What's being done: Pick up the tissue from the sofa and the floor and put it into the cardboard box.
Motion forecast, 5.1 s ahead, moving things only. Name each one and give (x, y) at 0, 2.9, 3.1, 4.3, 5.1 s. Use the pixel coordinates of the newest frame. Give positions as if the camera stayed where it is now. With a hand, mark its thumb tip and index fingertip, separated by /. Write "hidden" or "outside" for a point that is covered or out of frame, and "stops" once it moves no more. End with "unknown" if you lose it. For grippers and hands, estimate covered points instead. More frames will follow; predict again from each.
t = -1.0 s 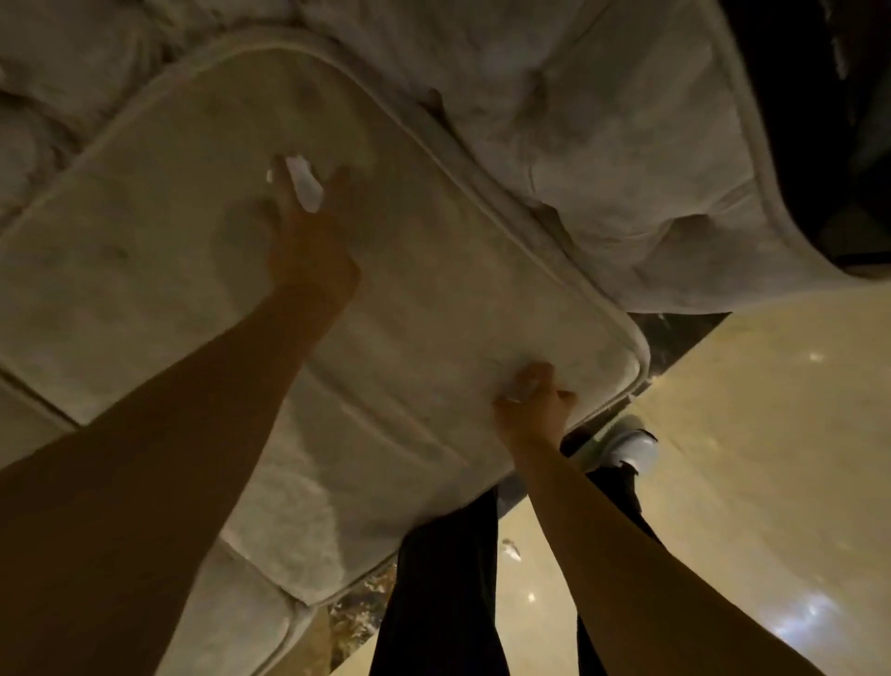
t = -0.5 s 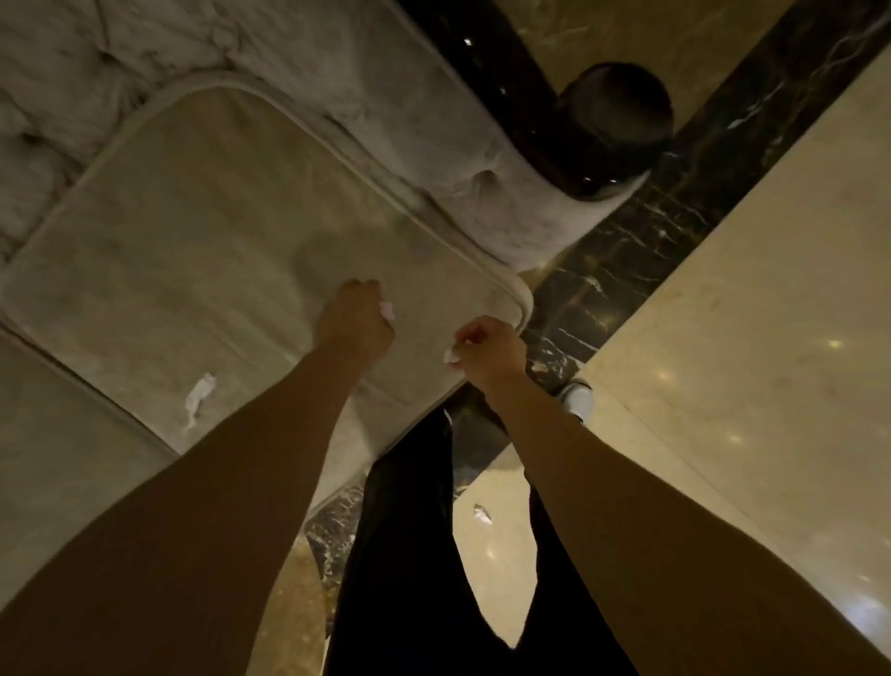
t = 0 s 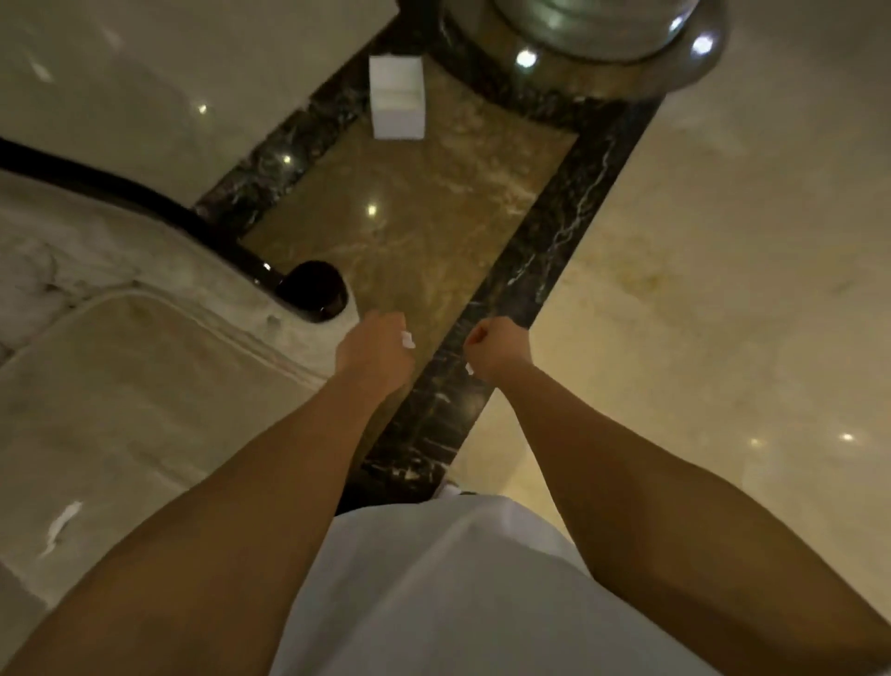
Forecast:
left hand: (404, 341)/(403, 337) outside outside (494, 179)/(482, 200) (141, 624)/(130, 636)
right hand: (473, 337)/(467, 352) outside outside (440, 143)/(424, 161) (84, 513)/(64, 512)

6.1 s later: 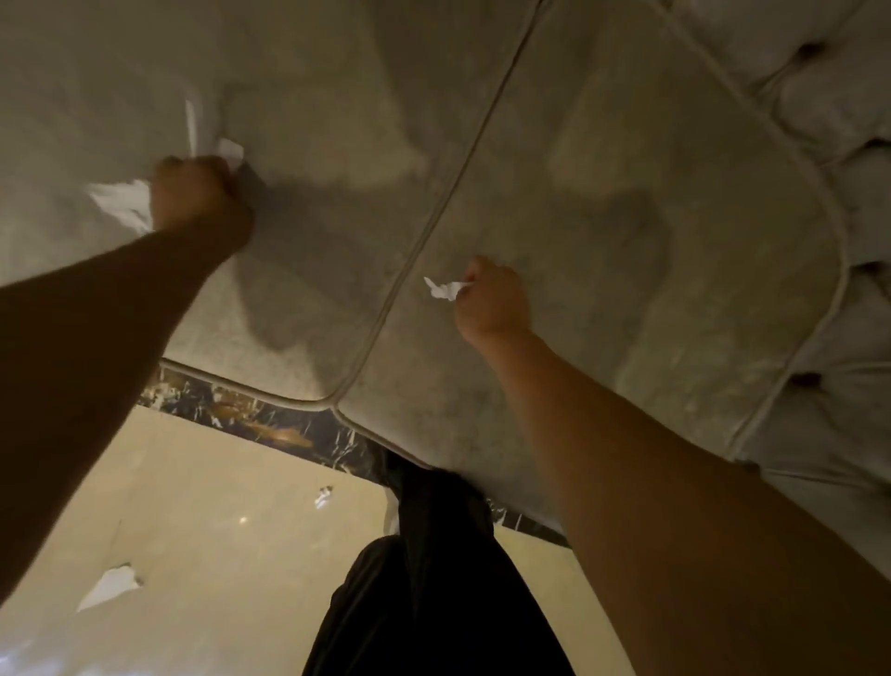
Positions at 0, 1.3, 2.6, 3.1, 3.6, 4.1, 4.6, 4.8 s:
narrow twisted tissue strip: (448, 290) outside outside outside outside outside hidden hidden
long crumpled white tissue: (146, 198) outside hidden hidden outside outside hidden hidden
left hand: (231, 185)/(222, 183) outside unknown
right hand: (471, 284)/(475, 270) outside outside outside outside outside outside outside

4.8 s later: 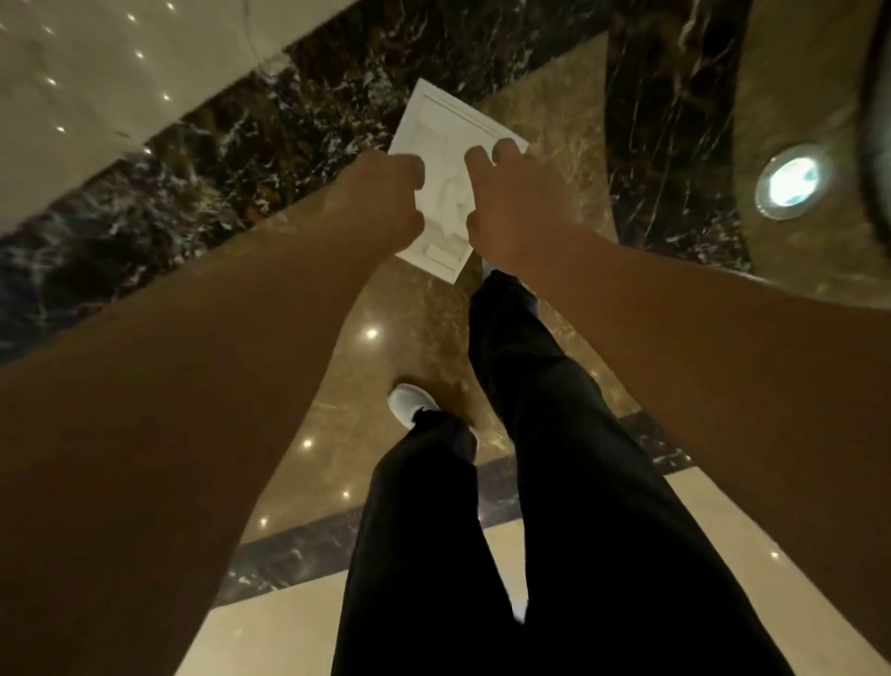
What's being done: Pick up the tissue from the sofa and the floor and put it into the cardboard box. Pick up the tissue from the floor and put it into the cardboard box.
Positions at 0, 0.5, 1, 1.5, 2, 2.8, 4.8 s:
left hand: (411, 208)/(415, 175) outside outside outside outside outside outside
right hand: (479, 205)/(476, 156) outside outside outside outside outside (188, 649)/(191, 650)

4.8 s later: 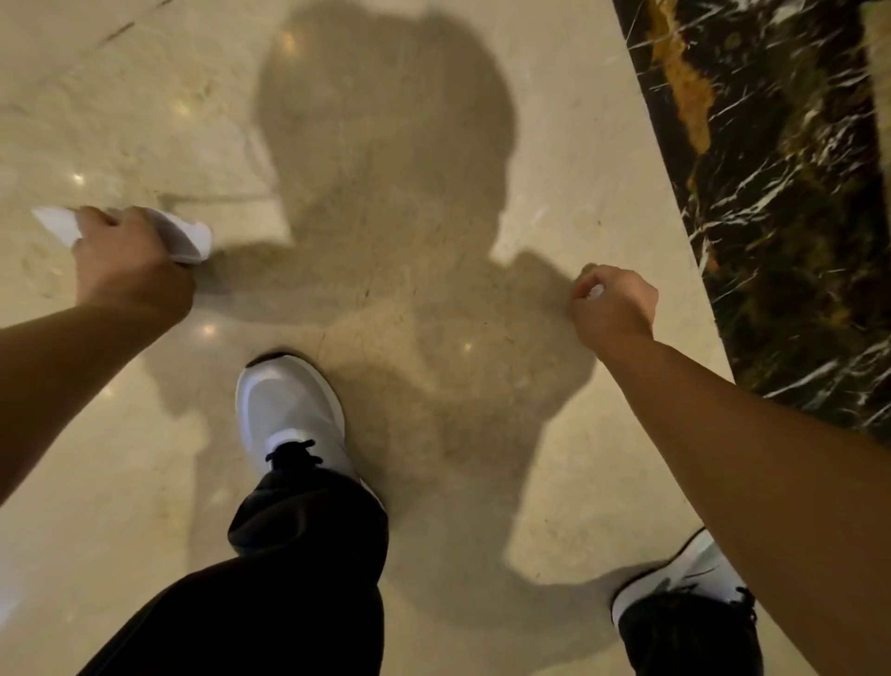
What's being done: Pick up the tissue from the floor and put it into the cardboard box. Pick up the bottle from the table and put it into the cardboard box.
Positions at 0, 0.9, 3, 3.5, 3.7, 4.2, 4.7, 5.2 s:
triangular white tissue piece: (146, 231) hidden hidden outside hidden hidden hidden hidden

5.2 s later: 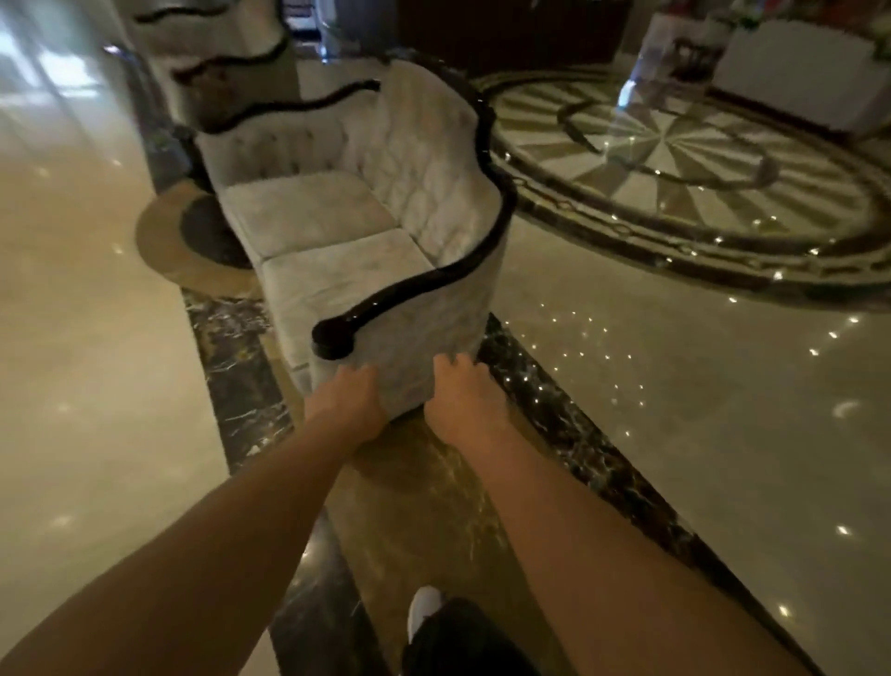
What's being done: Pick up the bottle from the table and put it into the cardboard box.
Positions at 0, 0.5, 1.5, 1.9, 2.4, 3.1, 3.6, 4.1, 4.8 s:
milk tea bottle: hidden hidden (207, 146) (207, 146) (207, 146) (207, 146) (213, 145) (149, 88) (42, 53)
left hand: (380, 404)/(374, 385) (179, 330)/(167, 318) (71, 159)/(70, 158) (69, 113)/(70, 115) (78, 90)/(83, 92) (174, 122)/(184, 122) (194, 148)/(201, 148) (140, 81)/(151, 92) (18, 46)/(44, 54)
right hand: (433, 396)/(437, 373) (248, 287)/(250, 273) (125, 136)/(133, 136) (111, 99)/(119, 100) (106, 77)/(114, 78) (183, 129)/(196, 130) (199, 157)/(204, 158) (144, 95)/(150, 98) (17, 58)/(22, 62)

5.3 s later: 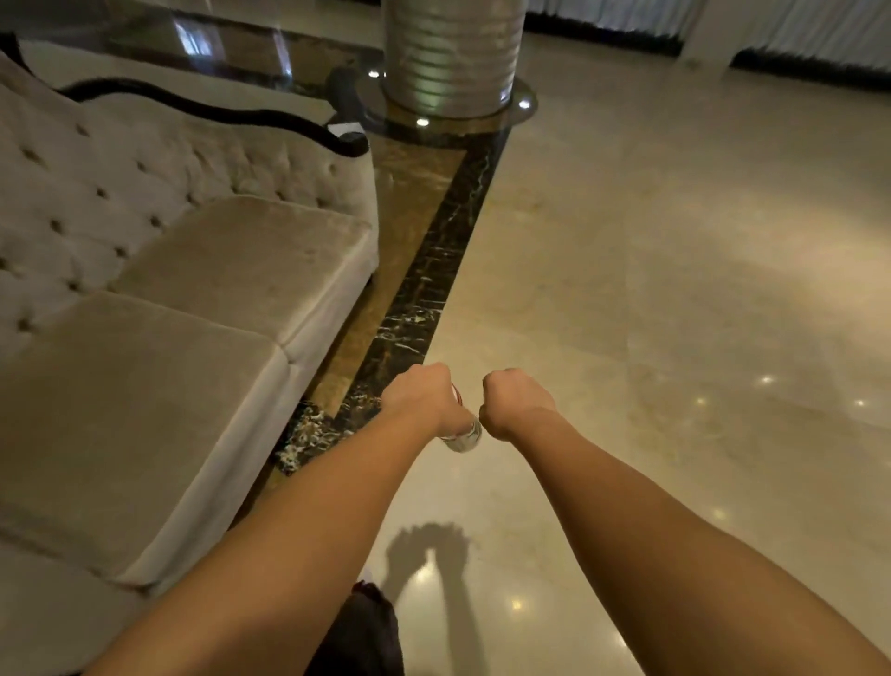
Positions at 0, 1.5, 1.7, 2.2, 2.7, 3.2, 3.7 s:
milk tea bottle: (461, 426) (428, 66) (415, 40) (387, 18) (349, 40) (349, 121) (349, 114)
left hand: (467, 422)/(446, 391) (429, 65)/(427, 60) (416, 36)/(413, 37) (391, 18)/(382, 16) (351, 40)/(343, 41) (353, 121)/(341, 121) (356, 115)/(343, 114)
right hand: (491, 407)/(492, 403) (452, 63)/(448, 66) (440, 38)/(439, 40) (397, 13)/(396, 16) (354, 35)/(354, 38) (355, 114)/(355, 117) (357, 118)/(353, 118)

